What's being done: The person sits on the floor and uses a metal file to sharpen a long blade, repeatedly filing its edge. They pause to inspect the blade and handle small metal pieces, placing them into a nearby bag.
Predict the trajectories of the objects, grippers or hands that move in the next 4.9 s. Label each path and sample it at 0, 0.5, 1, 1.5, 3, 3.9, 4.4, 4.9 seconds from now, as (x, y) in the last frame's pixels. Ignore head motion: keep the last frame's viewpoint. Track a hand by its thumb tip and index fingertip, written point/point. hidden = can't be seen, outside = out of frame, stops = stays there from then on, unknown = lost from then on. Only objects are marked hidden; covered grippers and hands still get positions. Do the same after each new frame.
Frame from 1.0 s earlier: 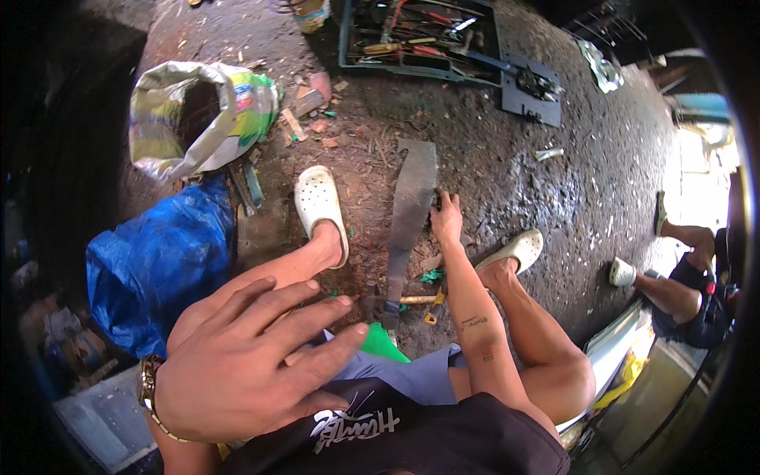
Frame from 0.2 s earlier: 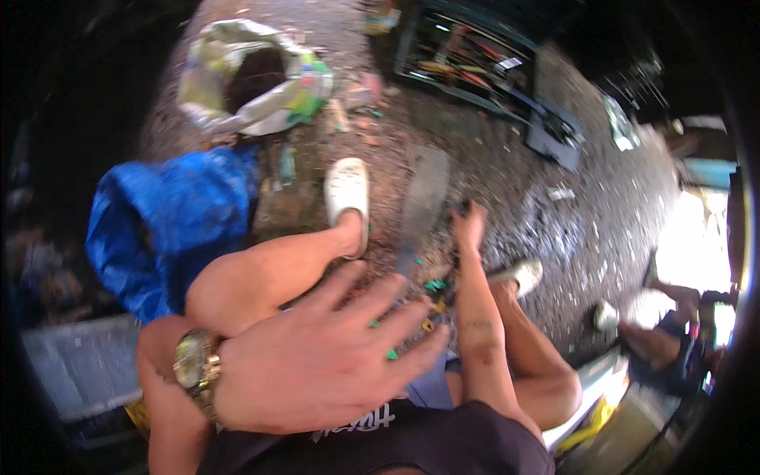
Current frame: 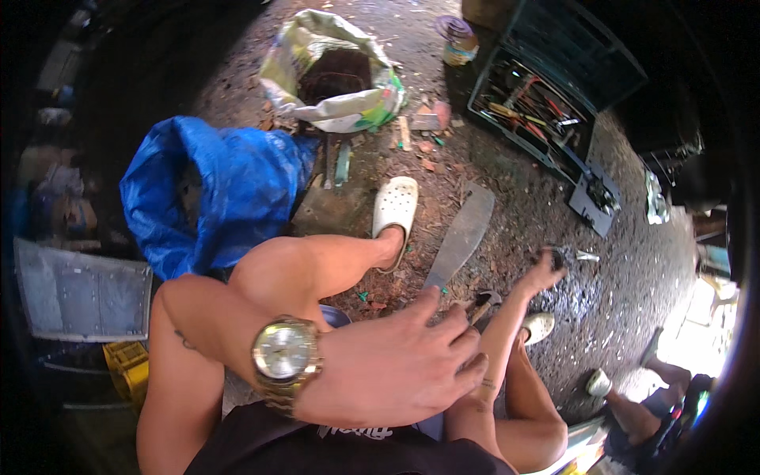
long machete blade: (458, 241) (458, 241) (446, 241) (475, 227) hidden hidden hidden hidden
small dark metal piece: (556, 259) (511, 221) (523, 255) (540, 317) hidden hidden hidden hidden
left hand: (429, 392)/(464, 357) (444, 376)/(457, 353) (483, 315)/(513, 259) (530, 345)/(565, 301) (701, 270)/(686, 252) unknown
right hand: (548, 250)/(558, 256) (493, 206)/(517, 193) (403, 309)/(431, 307) (427, 310)/(442, 306) unknown

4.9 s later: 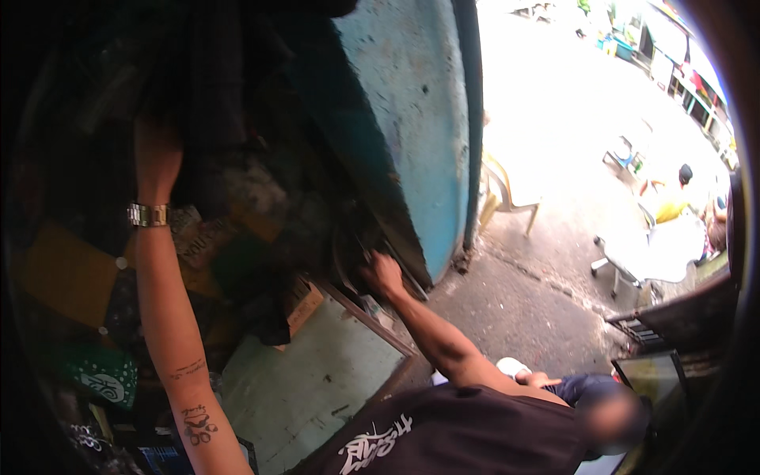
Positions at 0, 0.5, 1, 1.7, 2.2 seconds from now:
left hand: (174, 119)/(167, 98) (149, 114)/(150, 97) (186, 125)/(188, 115) (279, 127)/(288, 113) (351, 438)/(346, 433)
right hand: (362, 269)/(371, 253) (348, 238)/(361, 224) (343, 222)/(358, 207) (350, 256)/(340, 232) (334, 382)/(331, 377)

